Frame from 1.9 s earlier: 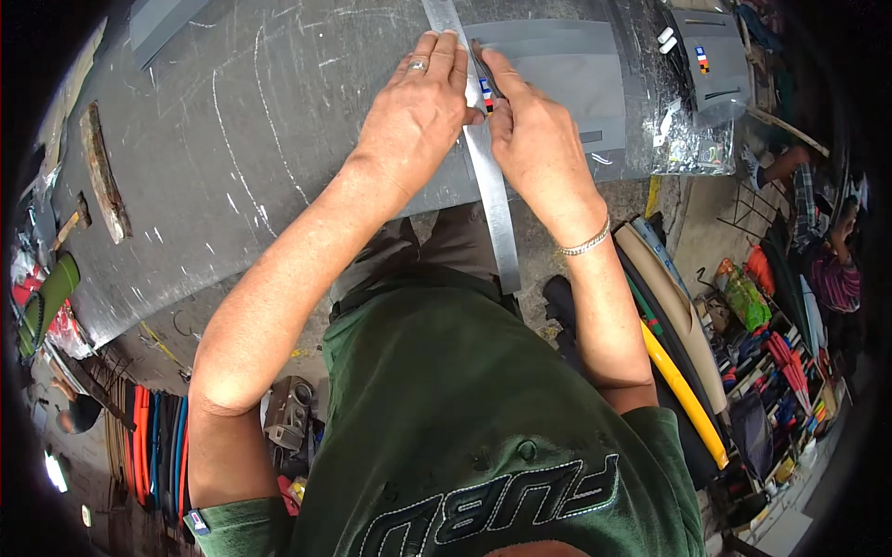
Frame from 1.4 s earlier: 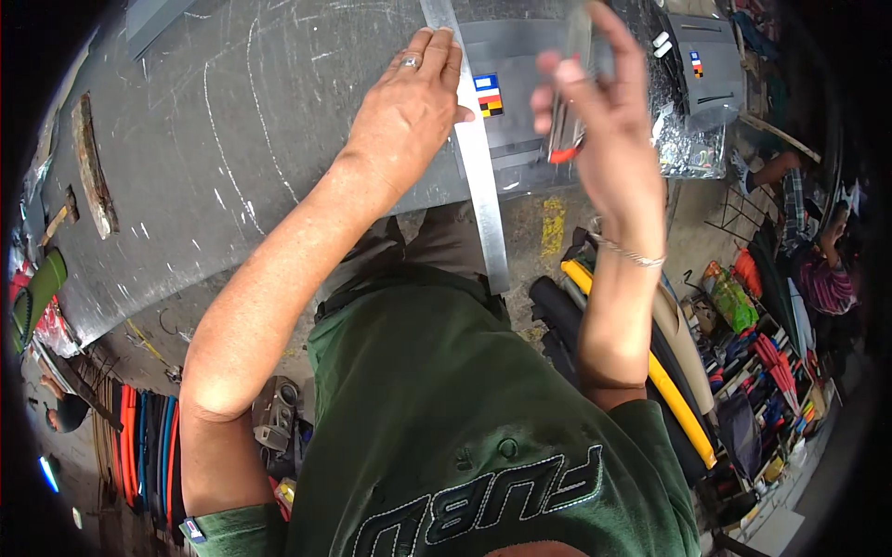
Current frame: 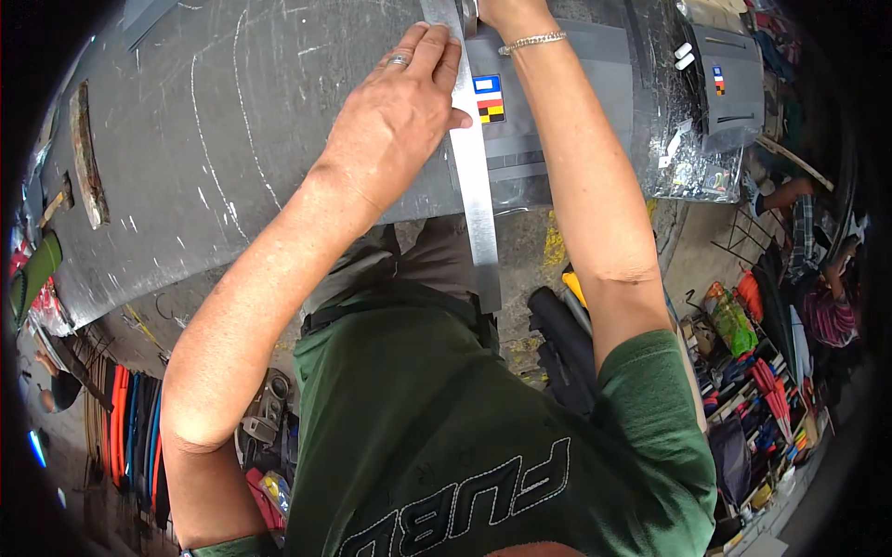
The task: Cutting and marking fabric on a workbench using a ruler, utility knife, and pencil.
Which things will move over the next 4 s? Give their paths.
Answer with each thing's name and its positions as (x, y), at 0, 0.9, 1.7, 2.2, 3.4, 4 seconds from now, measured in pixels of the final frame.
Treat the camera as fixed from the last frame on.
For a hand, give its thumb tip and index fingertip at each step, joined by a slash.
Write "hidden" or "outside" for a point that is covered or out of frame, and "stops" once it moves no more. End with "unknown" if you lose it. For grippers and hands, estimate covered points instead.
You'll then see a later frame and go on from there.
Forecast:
gray slotted fabric panel with flag patch: (527, 100) (527, 99) (523, 100) (523, 102) (553, 103) (543, 98)
left hand: (465, 114)/(455, 43) (483, 103)/(472, 33) (484, 113)/(469, 37) (468, 120)/(456, 50) (477, 114)/(484, 48) (443, 115)/(473, 67)
right hand: outside outside outside outside outside (524, 74)/(567, 40)

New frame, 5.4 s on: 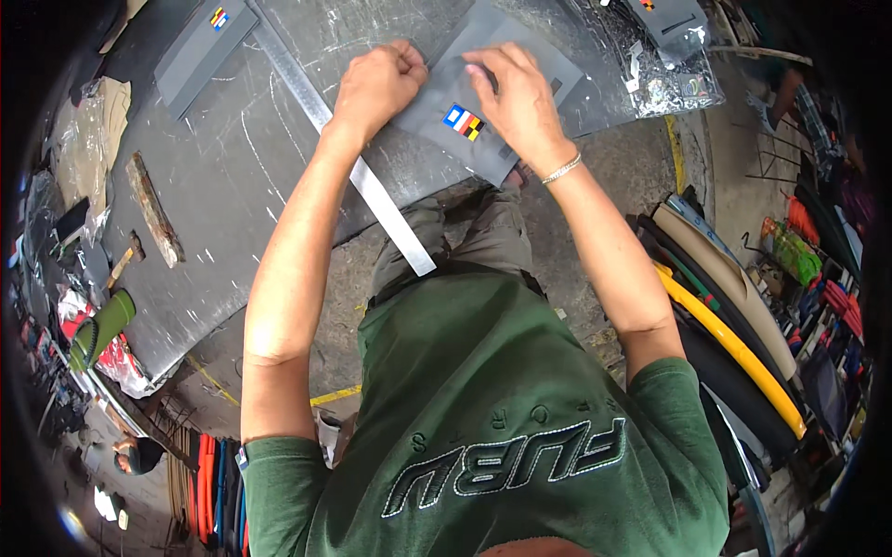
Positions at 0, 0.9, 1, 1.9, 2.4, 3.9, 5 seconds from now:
gray slotted fabric panel with flag patch: (488, 92) (504, 108) (500, 106) (498, 101) (495, 87) (492, 78) hidden
narrow gray fabric strip: hidden (460, 70) (453, 70) (677, 67) (449, 184) (373, 135) hidden
left hand: (421, 72)/(407, 57) (433, 89)/(422, 42) (433, 100)/(436, 47) (423, 112)/(429, 72) (474, 171)/(475, 156) (384, 140)/(395, 141) unknown
right hand: (471, 77)/(472, 57) (462, 65)/(463, 65) (460, 63)/(460, 65) (679, 60)/(672, 56) (456, 195)/(465, 174) (541, 19)/(545, 15) unknown

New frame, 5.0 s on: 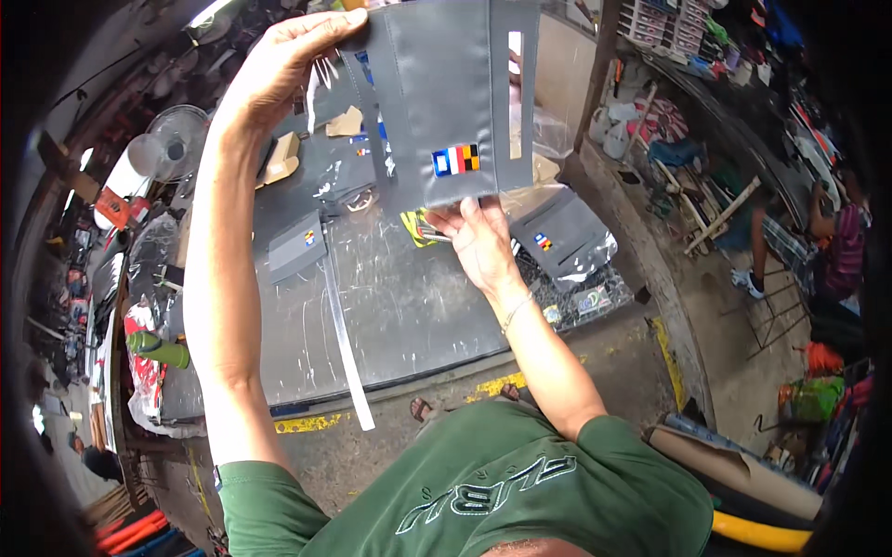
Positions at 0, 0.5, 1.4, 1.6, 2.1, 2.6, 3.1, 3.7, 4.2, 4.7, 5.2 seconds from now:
gray slotted fabric panel with flag patch: (449, 95) (458, 73) (623, 137) (613, 152) (566, 238) (573, 235) (560, 234) (557, 237) (566, 235) stops
narrow gray fabric strip: hidden hidden (391, 239) (437, 285) hidden hidden hidden hidden (432, 299) (377, 262) hidden
left hand: (358, 21)/(369, 22) (342, 3)/(340, 20) (397, 233)/(401, 245) (435, 279)/(445, 286) (509, 268)/(509, 274) (534, 250)/(531, 253) (526, 248)/(524, 251) (534, 268)/(521, 260) (435, 280)/(436, 298) (374, 239)/(385, 246) (317, 237)/(313, 235)
right hand: (469, 199)/(458, 184) (496, 158)/(498, 159) (631, 156)/(634, 142) (612, 186)/(615, 181) (560, 271)/(531, 270) (564, 262)/(566, 274) (605, 225)/(608, 217) (598, 226)/(598, 215) (636, 268)/(632, 265) (627, 310)/(624, 307) (437, 394)/(441, 394)

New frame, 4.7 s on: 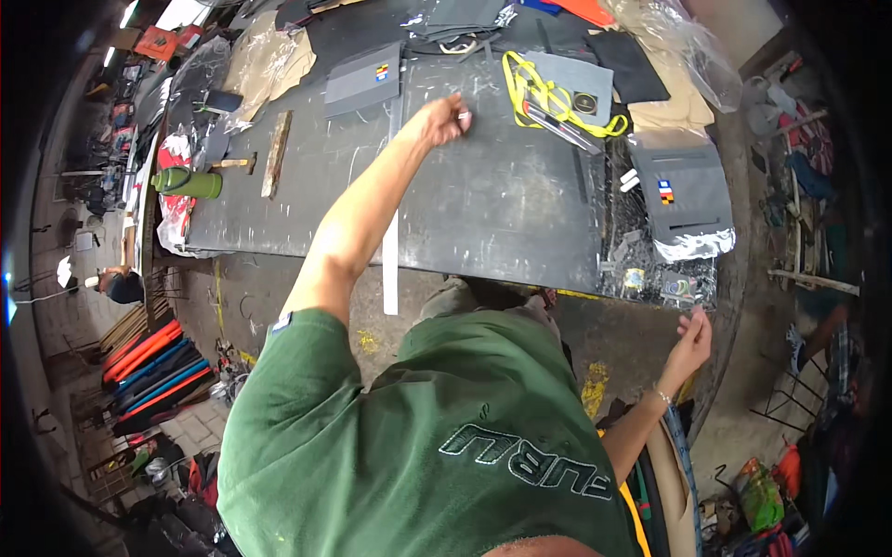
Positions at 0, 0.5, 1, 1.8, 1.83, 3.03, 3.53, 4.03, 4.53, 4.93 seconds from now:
long steel ruler: (393, 195) (393, 195) (385, 182) (511, 212) (513, 212) (492, 201) (486, 230) stops
utility knife: (557, 128) (557, 128) (557, 128) hidden hidden hidden hidden (561, 125) (566, 145) (571, 162)
gray fabric panel with flag patch: (362, 79) (362, 79) (378, 76) (353, 75) (354, 81) (450, 198) (456, 194) (455, 206) stops
left hand: (465, 91)/(477, 102) (394, 71)/(390, 67) (361, 98)/(335, 89) (303, 78)/(307, 72) (303, 81)/(308, 75) (447, 209)/(437, 172) (484, 197)/(482, 152) (483, 216)/(484, 170) (486, 218)/(491, 163) (483, 222)/(488, 159)
right hand: (702, 317)/(701, 307) (477, 296)/(482, 295) (373, 277)/(379, 278) (540, 336)/(558, 342) (545, 340)/(562, 343) (481, 326)/(483, 340) (544, 283)/(551, 282) (581, 153)/(590, 145) (576, 125)/(586, 126) (549, 138)/(567, 138)

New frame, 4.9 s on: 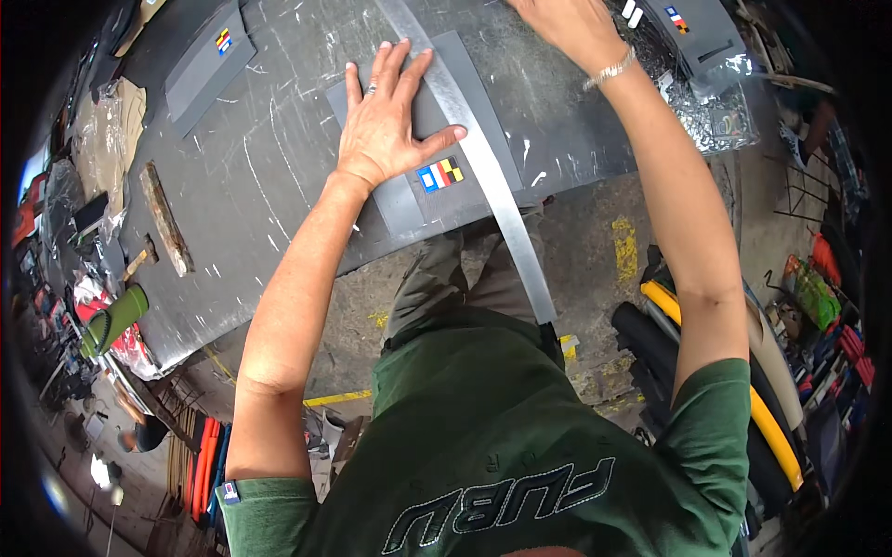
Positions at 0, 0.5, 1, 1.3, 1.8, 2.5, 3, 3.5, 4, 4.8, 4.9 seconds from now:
long steel ruler: (477, 146) (479, 147) (485, 171) (484, 178) (482, 165) (490, 170) (486, 174) (489, 175) (489, 176) (483, 158) (482, 152)
utility knife: (549, 10) (570, 36) (542, 223) (532, 237) (534, 214) (538, 195) (530, 191) (536, 194) (537, 193) (538, 202) (540, 204)
left hand: (466, 136)/(426, 52) (470, 139)/(440, 57) (468, 136)/(425, 54) (464, 120)/(441, 57) (456, 113)/(432, 63) (471, 133)/(437, 62) (465, 175)/(436, 62) unknown
right hand: outside (572, 61)/(588, 47) (538, 236)/(548, 223) (523, 248)/(531, 238) (516, 218)/(519, 220) (513, 203)/(514, 214) (510, 200)/(511, 212) (511, 201)/(515, 219) (511, 201)/(515, 217) (516, 204)/(526, 225) (517, 205)/(527, 227)

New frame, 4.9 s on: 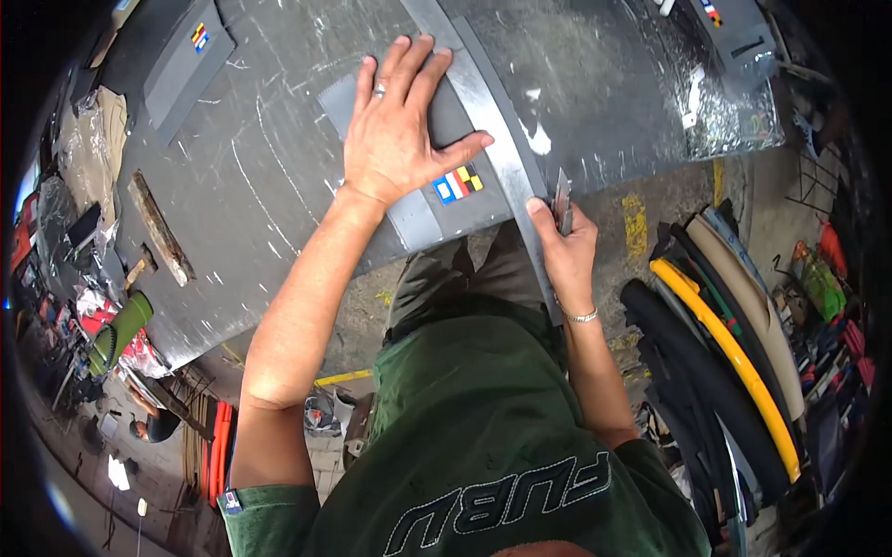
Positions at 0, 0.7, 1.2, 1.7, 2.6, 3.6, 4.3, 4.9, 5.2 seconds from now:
long steel ruler: (499, 146) (484, 120) (479, 115) (484, 115) (484, 115) (501, 152) stops
utility knife: (562, 203) (566, 223) (572, 241) (575, 243) (571, 227) (559, 202) (552, 179) stops
left hand: (494, 142)/(450, 55) (495, 150)/(449, 64) (494, 157)/(452, 75) (497, 158)/(454, 77) (492, 153)/(454, 69) (486, 140)/(453, 59) (485, 131)/(449, 53) unknown
right hand: (535, 202)/(545, 224) (538, 213)/(558, 241) (540, 232)/(561, 258) (544, 230)/(563, 259) (539, 217)/(562, 248) (533, 203)/(540, 220) (532, 190)/(527, 193) stops

